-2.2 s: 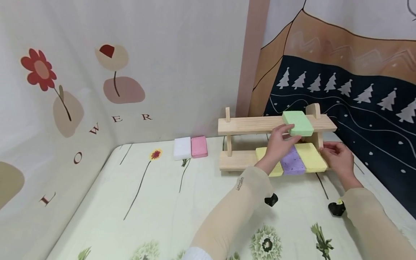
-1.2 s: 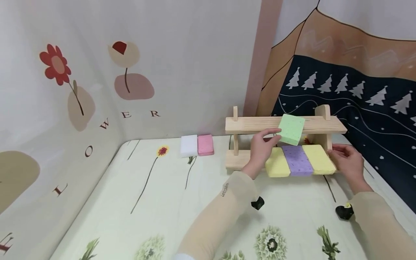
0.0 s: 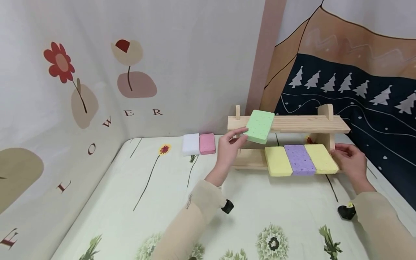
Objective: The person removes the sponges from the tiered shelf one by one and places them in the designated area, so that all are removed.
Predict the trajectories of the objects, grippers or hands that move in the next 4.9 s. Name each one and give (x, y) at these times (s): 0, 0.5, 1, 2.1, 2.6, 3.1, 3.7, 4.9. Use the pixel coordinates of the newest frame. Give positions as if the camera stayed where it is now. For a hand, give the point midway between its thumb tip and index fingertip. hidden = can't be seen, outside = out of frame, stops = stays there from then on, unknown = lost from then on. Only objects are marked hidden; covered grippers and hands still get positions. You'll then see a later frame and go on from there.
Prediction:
green sponge: (259, 126) (222, 121) (181, 127) (176, 145) stops
left hand: (242, 132) (206, 130) (167, 136) (163, 150) (159, 151) (158, 149) (161, 148) (190, 152)

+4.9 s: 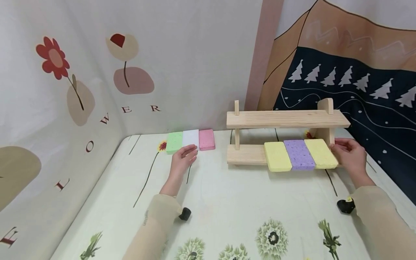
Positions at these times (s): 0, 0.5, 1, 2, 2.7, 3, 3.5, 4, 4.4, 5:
yellow sponge: (278, 156) (278, 156) (278, 156) (278, 156) (278, 156) (278, 156) (277, 157) (272, 158) (265, 156) (243, 154)
left hand: (189, 149) (212, 153) (231, 154) (260, 159) (265, 161) (266, 161) (265, 162) (257, 163) (247, 163) (226, 161)

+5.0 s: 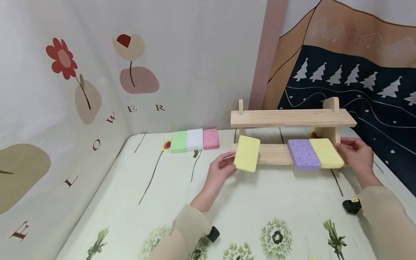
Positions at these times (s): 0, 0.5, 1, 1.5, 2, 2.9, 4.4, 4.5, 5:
yellow sponge: (247, 153) (226, 152) (212, 152) (212, 156) stops
left hand: (230, 160) (211, 160) (198, 159) (198, 162) (199, 162) (194, 154) (229, 151) (232, 152) (249, 155)

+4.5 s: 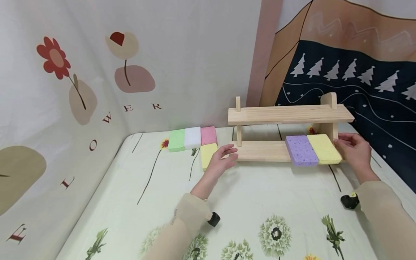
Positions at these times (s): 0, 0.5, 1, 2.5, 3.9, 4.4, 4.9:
purple sponge: (302, 150) (302, 150) (302, 150) (302, 150) (298, 157) (290, 156) (278, 157)
left hand: (230, 150) (246, 153) (260, 155) (291, 158) (281, 162) (272, 162) (257, 161)

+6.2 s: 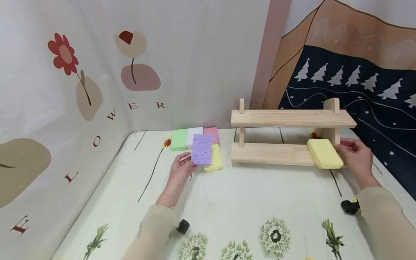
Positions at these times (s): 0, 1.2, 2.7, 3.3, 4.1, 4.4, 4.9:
purple sponge: (202, 149) (194, 158) stops
left hand: (186, 158) (179, 165) (184, 153) (199, 153) (234, 155) (251, 156) (282, 160)

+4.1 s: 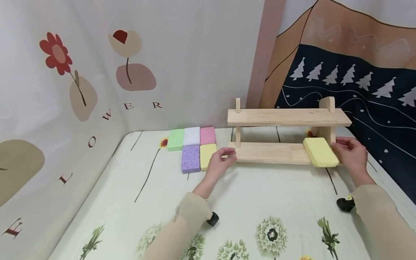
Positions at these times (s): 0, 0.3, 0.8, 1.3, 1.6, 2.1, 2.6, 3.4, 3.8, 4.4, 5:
yellow sponge: (320, 152) (320, 152) (320, 152) (320, 152) (321, 152) (324, 153) (324, 155) (313, 161) (300, 164) (268, 166) (211, 160)
left hand: (230, 154) (248, 155) (278, 159) (306, 156) (314, 155) (315, 155) (315, 157) (296, 161) (279, 161) (246, 161) (189, 159)

